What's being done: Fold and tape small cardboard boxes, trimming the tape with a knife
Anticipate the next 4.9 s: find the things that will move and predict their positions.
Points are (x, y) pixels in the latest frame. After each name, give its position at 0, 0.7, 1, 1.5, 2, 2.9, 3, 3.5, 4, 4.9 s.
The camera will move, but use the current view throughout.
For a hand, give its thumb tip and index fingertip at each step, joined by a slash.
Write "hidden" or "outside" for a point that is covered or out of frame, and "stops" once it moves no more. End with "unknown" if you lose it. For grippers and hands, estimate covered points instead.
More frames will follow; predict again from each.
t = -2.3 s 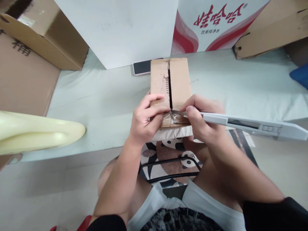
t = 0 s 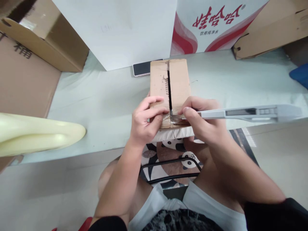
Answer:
white utility knife: (238, 114) (244, 99) (260, 102) (255, 104) (245, 106) (203, 121) (207, 119) (231, 119) (235, 121) (234, 123)
small brown cardboard box: (170, 92) (171, 92) (178, 90) (169, 90) (165, 93) (181, 93) (184, 92) (191, 93) (191, 92) (187, 93)
left hand: (161, 112)/(169, 112) (163, 112)/(169, 110) (179, 128)/(169, 92) (148, 107)/(156, 96) (143, 111)/(149, 108) (165, 117)/(163, 103) (167, 117)/(162, 99) (163, 116)/(175, 114) (190, 133)/(205, 127) (191, 131)/(200, 120)
right hand: (181, 110)/(183, 120) (192, 110)/(191, 121) (209, 98)/(201, 114) (210, 95)/(199, 113) (210, 96)/(194, 114) (179, 109)/(177, 107) (184, 105)/(182, 106) (213, 100)/(211, 102) (211, 100)/(210, 102) (212, 103)/(212, 104)

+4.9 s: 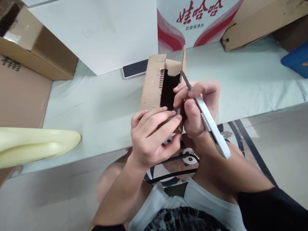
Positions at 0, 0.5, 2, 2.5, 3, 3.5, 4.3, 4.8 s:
white utility knife: (208, 119) (210, 120) (201, 122) (222, 108) (172, 114) (178, 115) (194, 100) (206, 95)
small brown cardboard box: (165, 93) (166, 93) (161, 94) (140, 79) (123, 89) (135, 90) (142, 90) (144, 92)
left hand: (175, 130)/(181, 119) (179, 138)/(182, 131) (179, 132)/(174, 119) (143, 115)/(131, 112) (115, 109)/(110, 108) (121, 113)/(124, 108) (125, 114)/(122, 108) (111, 111)/(111, 110)
right hand: (187, 101)/(187, 102) (188, 102)/(187, 103) (178, 106)/(179, 102) (203, 84)/(200, 86) (158, 108)/(163, 103) (158, 116)/(170, 102) (177, 86)/(184, 93) (180, 84)/(187, 97)

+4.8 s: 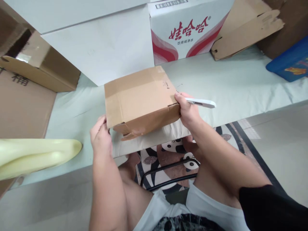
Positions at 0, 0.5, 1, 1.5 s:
white utility knife: (198, 102) (192, 107) (182, 113) (197, 108)
small brown cardboard box: (142, 101) (130, 123) (128, 123) (124, 96)
left hand: (111, 120)/(112, 118) (81, 117)/(97, 113) (70, 121)/(91, 115) (90, 114)/(99, 113)
right hand: (174, 93)/(181, 104) (166, 102)/(169, 107) (164, 116)/(169, 115) (176, 105)/(174, 107)

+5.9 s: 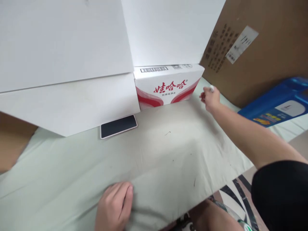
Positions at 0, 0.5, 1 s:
white utility knife: (210, 89) (129, 161) outside
left hand: (129, 186)/(132, 194) outside outside
right hand: (203, 87)/(205, 90) (91, 180)/(103, 157) outside

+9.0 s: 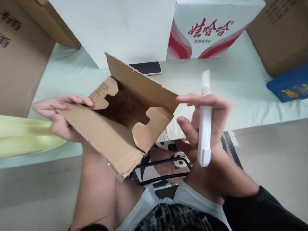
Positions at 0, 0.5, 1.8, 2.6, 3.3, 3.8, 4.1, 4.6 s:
white utility knife: (205, 122) (178, 144) (200, 115) (226, 110) (227, 123) (221, 123) (223, 118) (222, 119)
small brown cardboard box: (123, 116) (132, 122) (151, 87) (168, 104) (172, 115) stops
left hand: (56, 103)/(62, 112) (116, 108)/(116, 95) unknown
right hand: (176, 121)/(192, 108) (155, 152)/(155, 134) (179, 112)/(186, 105) (197, 90)/(196, 93) (181, 108)/(182, 111) (176, 111)/(178, 113) (182, 113)/(183, 118) (188, 120)/(189, 128)

